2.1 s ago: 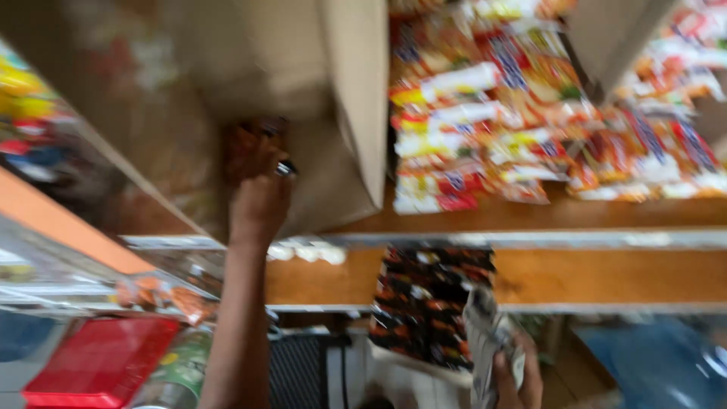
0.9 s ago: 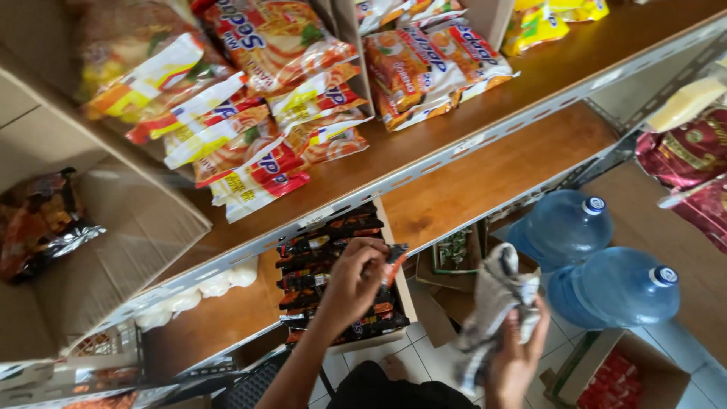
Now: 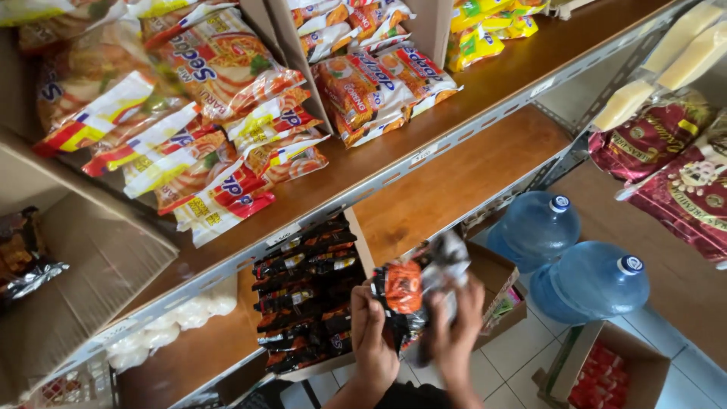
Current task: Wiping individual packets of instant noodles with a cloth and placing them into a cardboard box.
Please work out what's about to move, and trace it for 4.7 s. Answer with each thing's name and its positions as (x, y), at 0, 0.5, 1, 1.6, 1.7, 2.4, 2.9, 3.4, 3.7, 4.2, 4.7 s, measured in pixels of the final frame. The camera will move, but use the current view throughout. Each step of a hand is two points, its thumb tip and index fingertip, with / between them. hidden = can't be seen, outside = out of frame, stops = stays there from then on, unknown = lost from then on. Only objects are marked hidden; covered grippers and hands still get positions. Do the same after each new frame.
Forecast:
checkered cloth: (445, 278) (468, 296) (464, 347) (435, 316) (402, 323) (429, 308) (458, 298) (444, 280) (372, 327) (395, 335) (487, 338)
black and orange noodle packet: (407, 295) (410, 298) (409, 307) (408, 277) (429, 277) (397, 294) (398, 305) (403, 315) (410, 279) (416, 283) (405, 322)
left hand: (370, 301)/(376, 295) (363, 301)/(368, 295) (350, 299)/(353, 292) (381, 317)/(389, 278) (382, 335)/(398, 295) (369, 324)/(388, 297) (372, 320)/(392, 287) (397, 337)/(389, 320) (369, 314)/(391, 290) (344, 297)/(380, 289) (340, 291)/(382, 288)
right hand: (428, 307)/(439, 287) (426, 332)/(437, 309) (479, 294)/(469, 283) (429, 329)/(438, 314) (403, 347)/(409, 327) (428, 330)/(445, 310) (447, 317)/(460, 301) (432, 291)/(440, 270) (381, 345)/(386, 324) (408, 343)/(413, 329) (473, 316)/(466, 300)

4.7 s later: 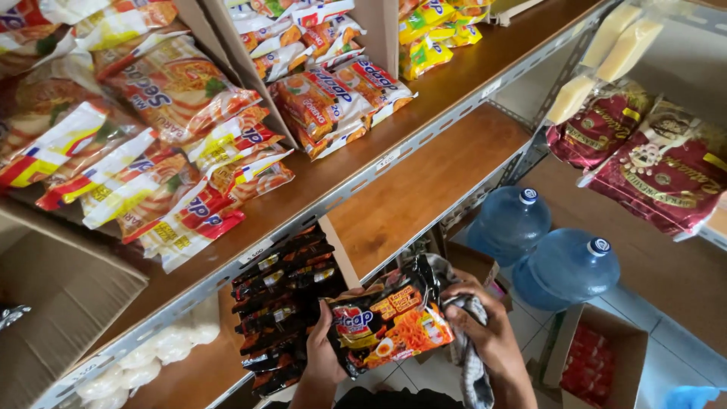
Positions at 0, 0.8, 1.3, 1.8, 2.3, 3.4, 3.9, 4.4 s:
checkered cloth: (468, 329) (424, 308) (403, 307) (366, 336) (378, 324) (329, 379) (360, 356) (358, 336)
black and orange noodle packet: (389, 322) (392, 281) (389, 295) (382, 285) (408, 293) (360, 334) (296, 350) (291, 344)
left hand: (322, 297)/(363, 290) (364, 315)/(375, 282) (367, 326)/(388, 303) (357, 337)/(371, 319) (392, 355)/(385, 328) (354, 304)/(368, 295) (285, 303)/(299, 298) (166, 374)/(177, 324)
right hand: (453, 309)/(446, 294) (416, 326)/(427, 319) (401, 324)/(421, 296) (374, 353)/(373, 332) (389, 342)/(395, 328) (345, 393)/(343, 392) (342, 379)/(354, 355) (340, 342)/(327, 321)

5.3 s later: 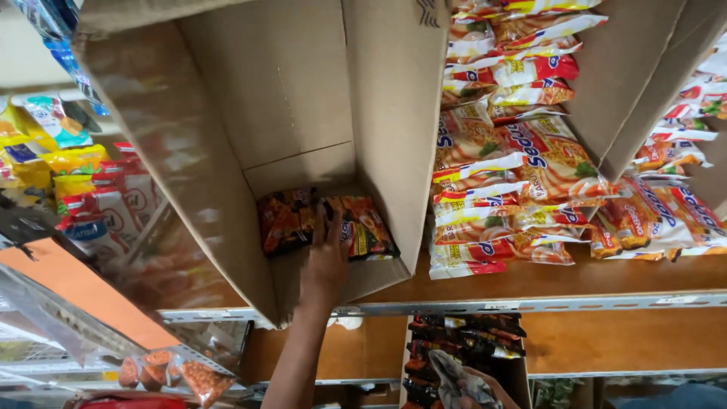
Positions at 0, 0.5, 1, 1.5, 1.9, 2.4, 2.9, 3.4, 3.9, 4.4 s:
checkered cloth: (459, 381) outside outside outside outside (546, 399) outside outside outside outside
black and orange noodle packet: (354, 227) (344, 207) (358, 204) stops
black and orange noodle packet: hidden hidden hidden hidden (486, 396) (488, 399) (480, 393) (480, 397) (482, 401) outside
left hand: (346, 243)/(338, 207) (336, 245)/(359, 211) (397, 349)/(412, 340) outside/(491, 387) (486, 391)/(488, 372) (457, 382)/(473, 388) (446, 371)/(467, 374) (439, 389)/(455, 383) (453, 399)/(464, 393) (440, 370)/(465, 373)

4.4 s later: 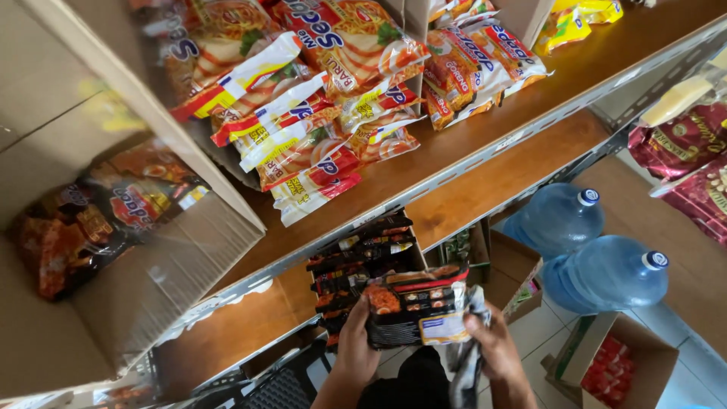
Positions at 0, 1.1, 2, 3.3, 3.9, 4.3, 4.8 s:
checkered cloth: (469, 347) (455, 319) (470, 306) (393, 341) (451, 312) (484, 300) (463, 291)
black and orange noodle packet: (416, 307) (410, 307) (414, 317) (406, 293) (401, 312) (402, 313) (398, 323)
left hand: (364, 295)/(388, 283) (377, 310)/(395, 279) (373, 324)/(394, 303) (350, 307)/(385, 299) (358, 299)/(393, 274) (355, 298)/(390, 274) (369, 291)/(405, 284)
right hand: (466, 322)/(456, 308) (449, 316)/(461, 295) (468, 297)/(465, 272) (393, 352)/(396, 320) (468, 312)/(491, 266) (491, 315)/(491, 287) (487, 266)/(486, 246)

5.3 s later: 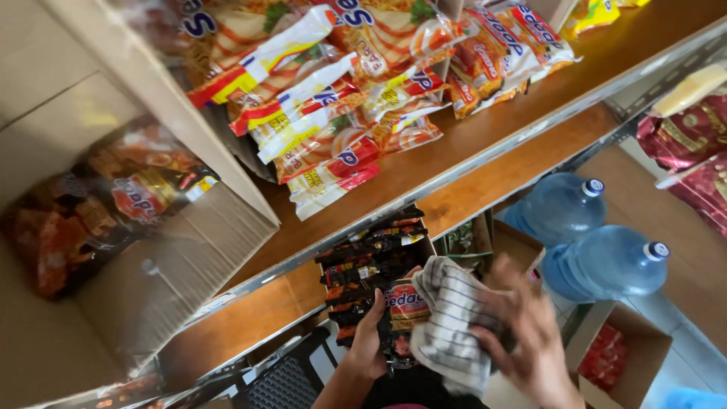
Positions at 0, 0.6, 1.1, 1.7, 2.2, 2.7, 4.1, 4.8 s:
checkered cloth: (454, 322) (413, 296) (428, 305) (462, 262) (475, 288) (469, 342) (445, 273) (456, 309)
black and orange noodle packet: (406, 315) (410, 284) (396, 303) (419, 304) (413, 308) (412, 312) (140, 194) (82, 195)
left hand: (376, 285)/(416, 278) (368, 290)/(395, 272) (366, 296)/(401, 262) (390, 322)/(401, 286) (351, 300)/(389, 276) (349, 283)/(392, 270) (188, 248)/(131, 177) (163, 227)/(65, 171)
right hand: (471, 337)/(485, 273) (421, 328)/(438, 299) (441, 302)/(466, 279) (460, 276)/(474, 244) (477, 277)/(475, 254) (471, 303)/(461, 292) (449, 301)/(447, 280) unknown

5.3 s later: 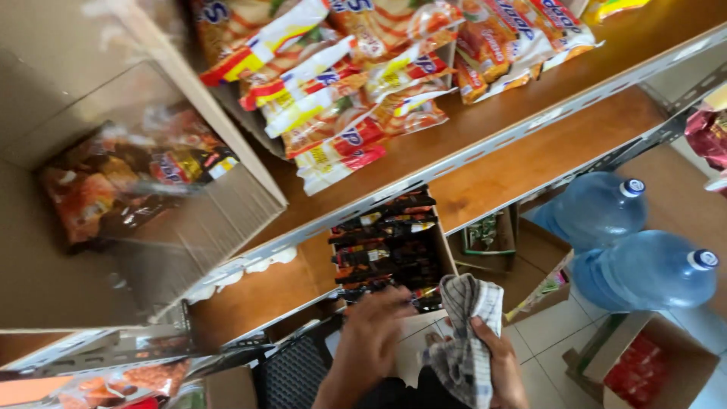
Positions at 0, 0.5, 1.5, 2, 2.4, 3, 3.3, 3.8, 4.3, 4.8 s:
checkered cloth: (469, 335) (529, 348) (505, 305) (532, 309) (557, 311) (580, 278) (617, 332) (647, 304) (625, 285) (672, 285)
black and orange noodle packet: hidden (426, 299) (492, 266) (527, 262) (538, 268) (517, 286) (539, 295) (584, 282) (530, 287) (605, 318)
left hand: (401, 328)/(412, 310) (439, 313)/(429, 285) (459, 317)/(459, 300) (465, 268)/(500, 266) (484, 283)/(508, 277) (487, 289)/(505, 277) (476, 278)/(497, 269) (494, 270)/(497, 254) (514, 328)/(496, 285) (603, 339)/(588, 286)
right hand: (478, 318)/(473, 316) (533, 332)/(531, 307) (495, 325)/(489, 305) (528, 344)/(518, 322) (539, 341)/(539, 314) (570, 301)/(594, 281) (621, 303)/(629, 271) (632, 312)/(632, 295) (619, 308)/(637, 282) (668, 299)/(671, 263)

